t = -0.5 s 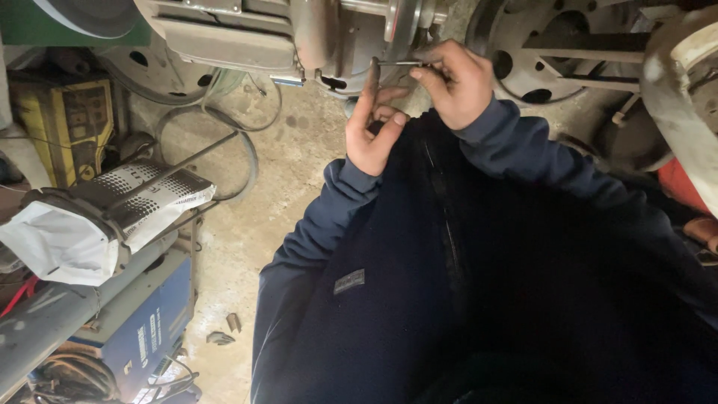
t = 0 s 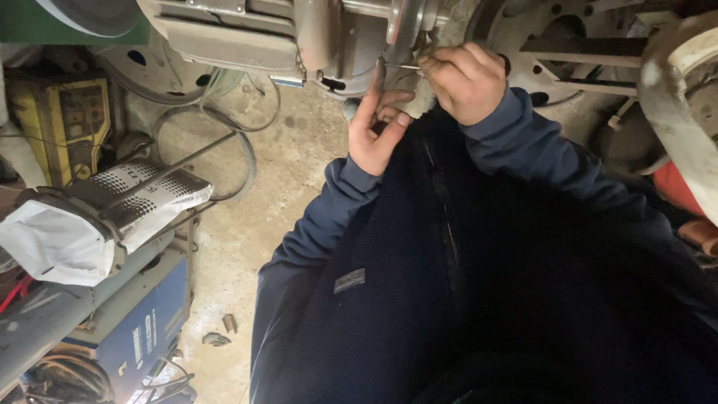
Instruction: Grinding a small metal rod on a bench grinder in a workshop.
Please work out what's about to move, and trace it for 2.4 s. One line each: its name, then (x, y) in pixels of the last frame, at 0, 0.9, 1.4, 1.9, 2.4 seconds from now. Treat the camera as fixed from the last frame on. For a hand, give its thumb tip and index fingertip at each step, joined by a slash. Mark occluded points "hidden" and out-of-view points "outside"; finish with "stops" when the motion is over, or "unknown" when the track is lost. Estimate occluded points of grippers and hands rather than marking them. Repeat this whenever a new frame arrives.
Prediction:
small metal rod: (406, 66) (405, 66) (408, 61) (406, 59) (402, 81)
left hand: (405, 119)/(377, 67) (403, 116)/(375, 66) (402, 116)/(376, 66) (404, 114)/(379, 63) (395, 92)/(392, 73)
right hand: (422, 71)/(423, 62) (424, 69)/(420, 59) (418, 69)/(426, 52) (422, 52)/(429, 62) (414, 79)/(404, 99)

